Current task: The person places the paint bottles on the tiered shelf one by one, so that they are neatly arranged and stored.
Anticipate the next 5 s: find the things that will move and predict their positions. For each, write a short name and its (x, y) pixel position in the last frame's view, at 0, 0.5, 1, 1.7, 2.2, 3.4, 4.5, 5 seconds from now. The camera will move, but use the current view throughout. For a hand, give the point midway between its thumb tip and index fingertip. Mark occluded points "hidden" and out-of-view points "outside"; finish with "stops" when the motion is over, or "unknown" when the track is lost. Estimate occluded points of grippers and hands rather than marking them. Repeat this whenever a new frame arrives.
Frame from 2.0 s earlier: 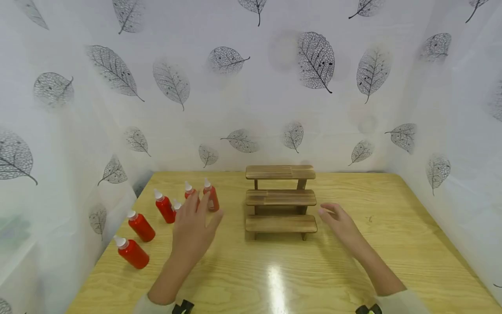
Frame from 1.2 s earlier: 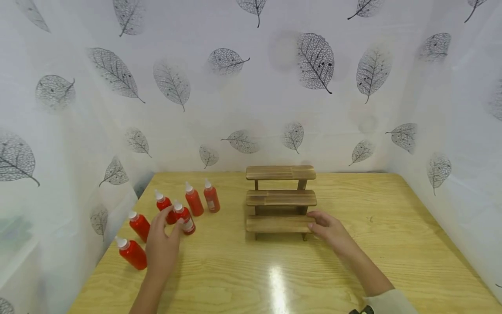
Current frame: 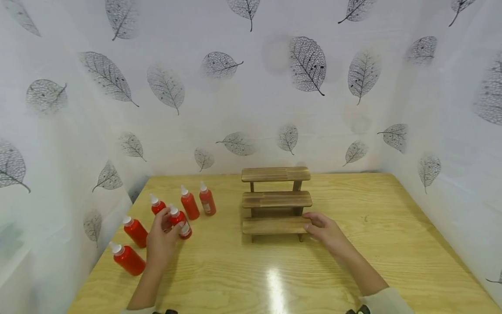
red paint bottle with white cap: (180, 223) (191, 219) (209, 202) (249, 172) (277, 161) (291, 156) stops
left hand: (175, 215) (186, 209) (206, 192) (248, 161) (278, 150) (288, 144) (206, 191) (163, 218)

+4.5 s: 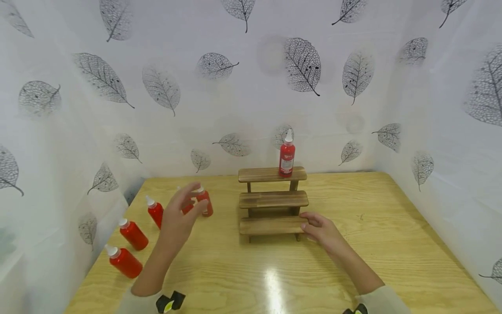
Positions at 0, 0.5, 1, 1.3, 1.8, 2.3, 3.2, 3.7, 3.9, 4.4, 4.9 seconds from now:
red paint bottle with white cap: (125, 262) (125, 262) (125, 262) (125, 262) (125, 262) (127, 262) (128, 260) (141, 253) (149, 245) (170, 229) (194, 219)
left hand: (203, 192) (159, 219) (122, 233) (111, 240) (106, 245) (111, 247) (118, 248) (129, 240) (140, 233) (165, 217) (190, 207)

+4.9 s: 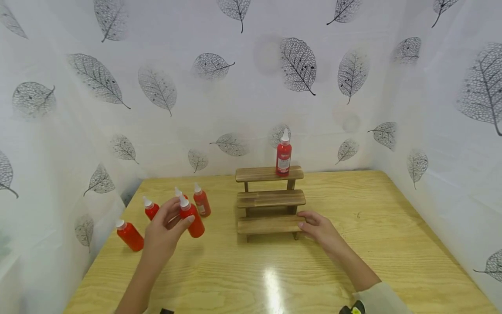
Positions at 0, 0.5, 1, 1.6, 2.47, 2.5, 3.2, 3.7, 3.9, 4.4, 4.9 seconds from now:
red paint bottle with white cap: (191, 219) (211, 204) (230, 189) (248, 172) (262, 158) stops
left hand: (187, 207) (209, 194) (229, 178) (248, 160) (264, 144) (263, 144) (261, 146) (235, 162) (220, 173) (180, 199) (143, 216)

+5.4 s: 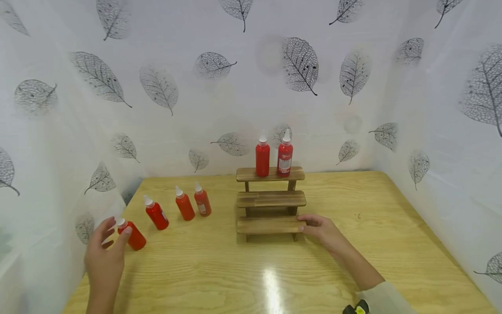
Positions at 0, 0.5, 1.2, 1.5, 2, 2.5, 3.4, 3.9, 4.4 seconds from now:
red paint bottle with white cap: (132, 235) (132, 235) (131, 235) (133, 234) (148, 227) (176, 216) (231, 195) (253, 186) (275, 178)
left hand: (120, 221) (120, 224) (122, 226) (123, 225) (141, 219) (171, 208) (231, 187) (255, 178) (276, 170)

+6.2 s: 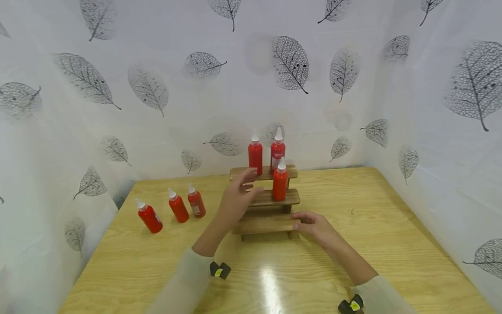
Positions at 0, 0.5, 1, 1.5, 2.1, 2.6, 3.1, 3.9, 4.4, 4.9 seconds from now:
red paint bottle with white cap: (178, 208) (178, 208) (178, 208) (179, 207) (178, 207) (175, 203) (184, 196) (232, 188) (248, 185) (256, 183)
left hand: (260, 179) (209, 190) (176, 197) (174, 197) (173, 198) (168, 193) (180, 185) (232, 177) (249, 173) (257, 171)

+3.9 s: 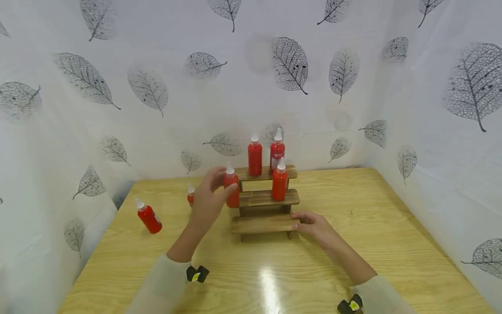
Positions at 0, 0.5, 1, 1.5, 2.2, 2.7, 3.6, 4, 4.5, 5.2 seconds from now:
red paint bottle with white cap: (231, 188) (247, 185) (256, 183) stops
red paint bottle with white cap: (192, 197) (192, 197) (192, 197) (192, 197) (192, 197) (192, 197) (196, 203) (196, 203) (196, 202) (210, 199)
left hand: (232, 178) (249, 173) (256, 171) (256, 173) (238, 179) (198, 189) (192, 194) (192, 194) (191, 193) (207, 189)

